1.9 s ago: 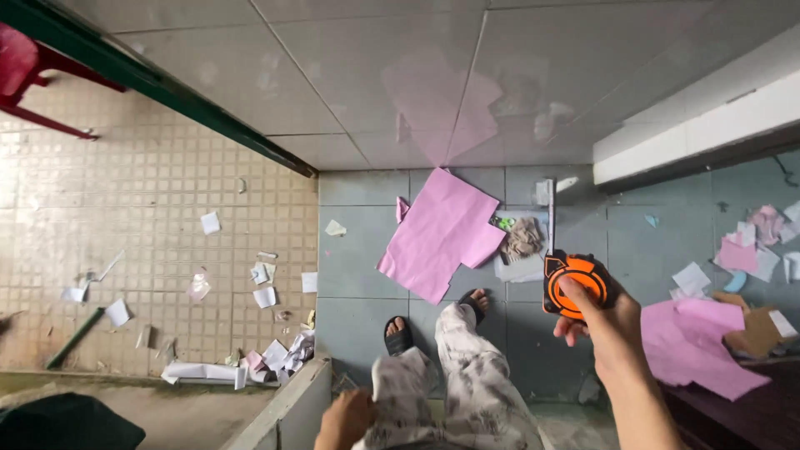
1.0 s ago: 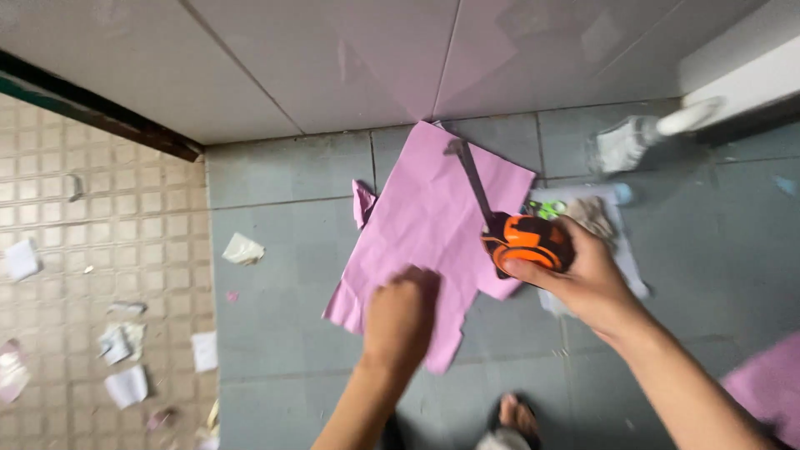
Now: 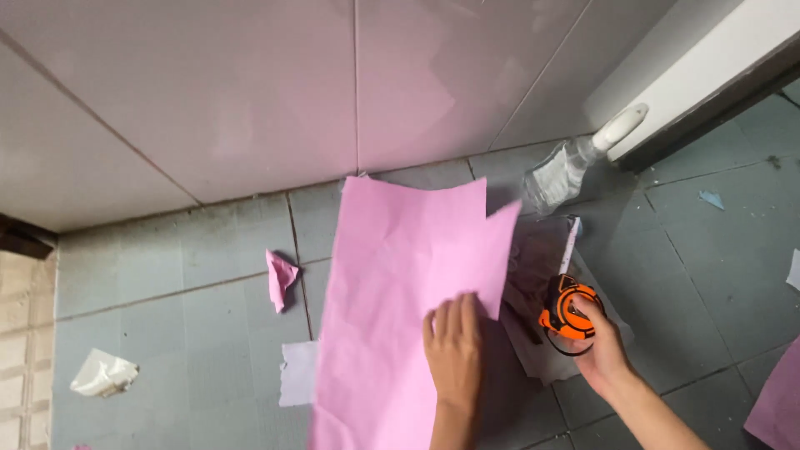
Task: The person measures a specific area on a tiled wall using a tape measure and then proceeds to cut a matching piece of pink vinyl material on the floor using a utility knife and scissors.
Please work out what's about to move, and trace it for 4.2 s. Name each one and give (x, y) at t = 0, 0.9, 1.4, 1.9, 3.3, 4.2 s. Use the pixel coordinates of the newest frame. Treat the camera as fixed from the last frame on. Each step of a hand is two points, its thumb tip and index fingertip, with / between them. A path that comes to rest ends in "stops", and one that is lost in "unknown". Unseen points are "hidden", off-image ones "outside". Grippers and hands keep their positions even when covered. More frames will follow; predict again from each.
large pink vinyl sheet: (406, 306) hidden hidden (282, 384) (182, 446) (313, 348)
orange and black tape measure: (570, 309) (531, 334) (493, 270) (471, 307) (451, 335) (542, 355)
pink and pale blue squeegee: hidden hidden (421, 266) (421, 266) (414, 310) (474, 255)
right hand: (579, 302)/(565, 295) (546, 325)/(498, 302) (477, 265)/(479, 254) (464, 289)/(453, 292) (439, 339)/(435, 296) (550, 325)/(518, 330)

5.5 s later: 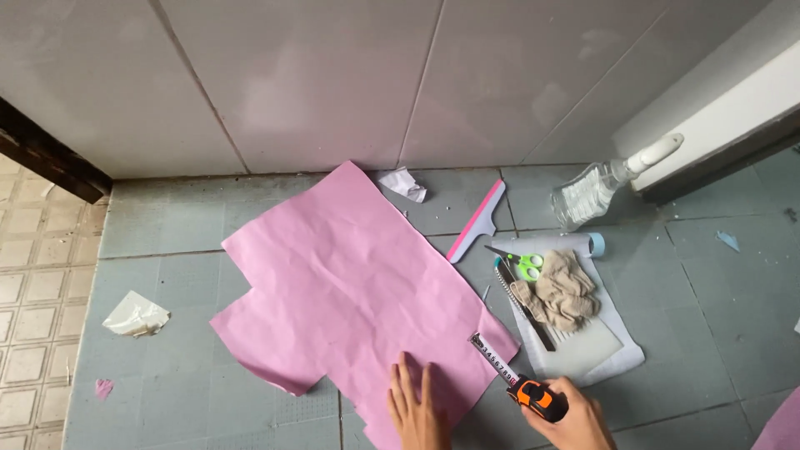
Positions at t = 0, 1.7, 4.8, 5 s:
large pink vinyl sheet: (356, 297) (345, 306) hidden (220, 200)
orange and black tape measure: (540, 399) (541, 383) (621, 262) (601, 296)
left hand: (434, 412)/(428, 366) (486, 402)/(450, 342) unknown
right hand: (530, 412)/(547, 395) (531, 395)/(548, 380) (630, 264)/(619, 228) (600, 302)/(596, 278)

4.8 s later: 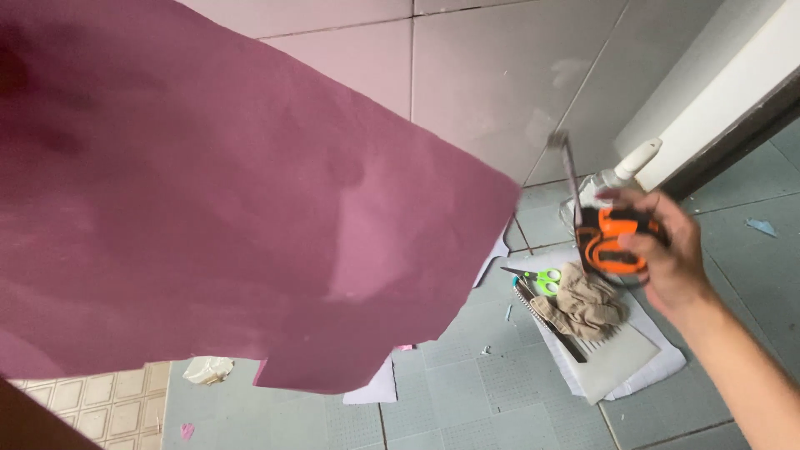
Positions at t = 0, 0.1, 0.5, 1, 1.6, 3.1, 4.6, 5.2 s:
large pink vinyl sheet: hidden (268, 222) (380, 178) (307, 208) (341, 273) (350, 279) stops
orange and black tape measure: (618, 243) (609, 281) (554, 333) (516, 317) (506, 316) (499, 348) (500, 363) (501, 362)
right hand: (624, 243)/(619, 211) (607, 287)/(607, 265) (561, 323)/(530, 301) (532, 296)/(498, 289) (508, 304)/(499, 295) (486, 360)/(505, 346) (490, 379)/(503, 347) (493, 375)/(504, 349)

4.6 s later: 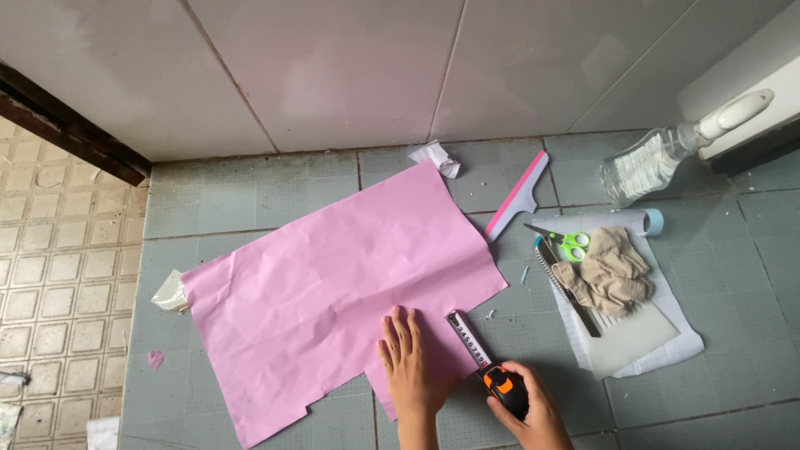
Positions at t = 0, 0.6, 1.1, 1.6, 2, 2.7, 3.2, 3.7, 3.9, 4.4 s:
left hand: (439, 371)/(406, 315) (453, 377)/(410, 315) (458, 377)/(411, 312) (457, 377)/(413, 312) (455, 375)/(412, 311) (457, 375)/(410, 311) (456, 372)/(406, 310) (444, 372)/(402, 310) (442, 373)/(402, 312) (452, 373)/(407, 312)
right hand: (491, 403)/(506, 367) (495, 399)/(507, 370) (495, 398)/(509, 370) (496, 394)/(510, 369) (489, 402)/(505, 365) (497, 410)/(504, 363) (492, 409)/(501, 360) (577, 298)/(585, 271) (602, 262)/(604, 247) (552, 282)/(557, 244)

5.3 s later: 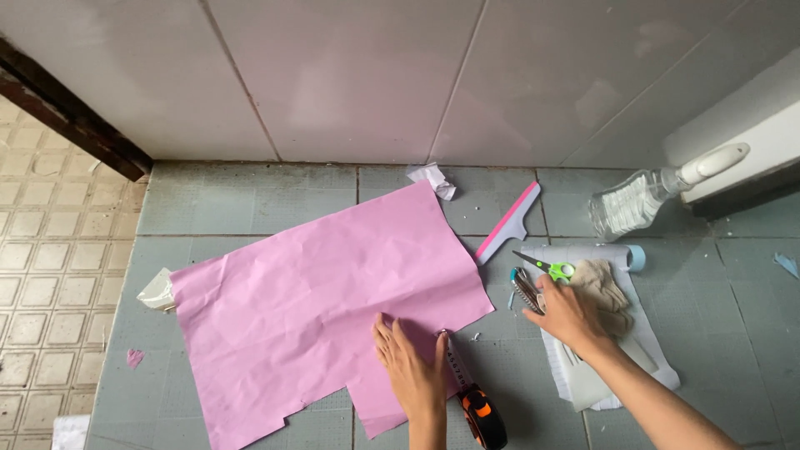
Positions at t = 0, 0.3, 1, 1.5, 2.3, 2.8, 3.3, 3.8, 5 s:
teal-capped utility knife with black pen: (530, 295) (535, 295) (524, 232) (473, 238) (458, 242) (455, 243) (450, 244) (455, 242) (459, 253)
left hand: (451, 335)/(396, 323) (437, 368)/(402, 323) (449, 376)/(393, 315) (451, 323)/(383, 305) (453, 314)/(387, 302) stops
right hand: (533, 311)/(542, 287) (544, 314)/(541, 287) (513, 248)/(511, 258) (488, 254)/(486, 249) (477, 266)/(477, 258) (475, 268)/(476, 260) (473, 268)/(472, 260) (475, 268)/(477, 258) (484, 280)/(475, 266)

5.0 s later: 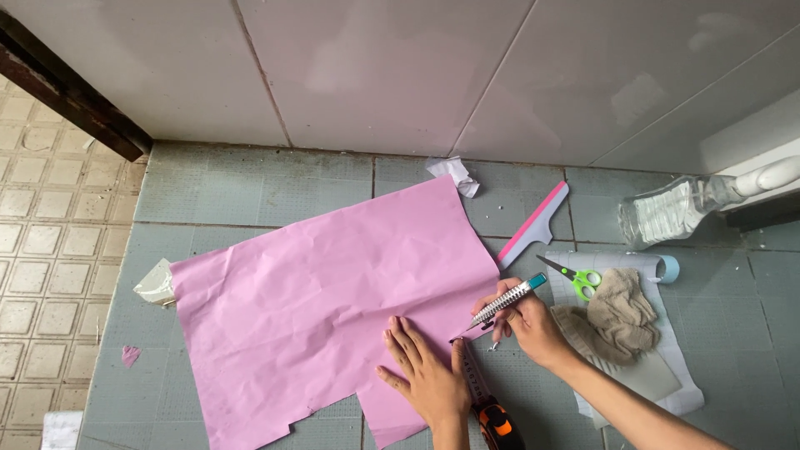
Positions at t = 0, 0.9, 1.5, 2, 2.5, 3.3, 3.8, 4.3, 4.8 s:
teal-capped utility knife with black pen: (505, 302) (506, 305) (503, 306) (502, 308) (527, 278) (515, 300) stops
right hand: (503, 311)/(495, 295) (501, 314)/(496, 304) (494, 322)/(495, 302) (495, 325)/(491, 304) (509, 289)/(526, 279) (501, 315)/(511, 293) (498, 319)/(509, 298) (504, 314)/(511, 295) (507, 315)/(514, 292)

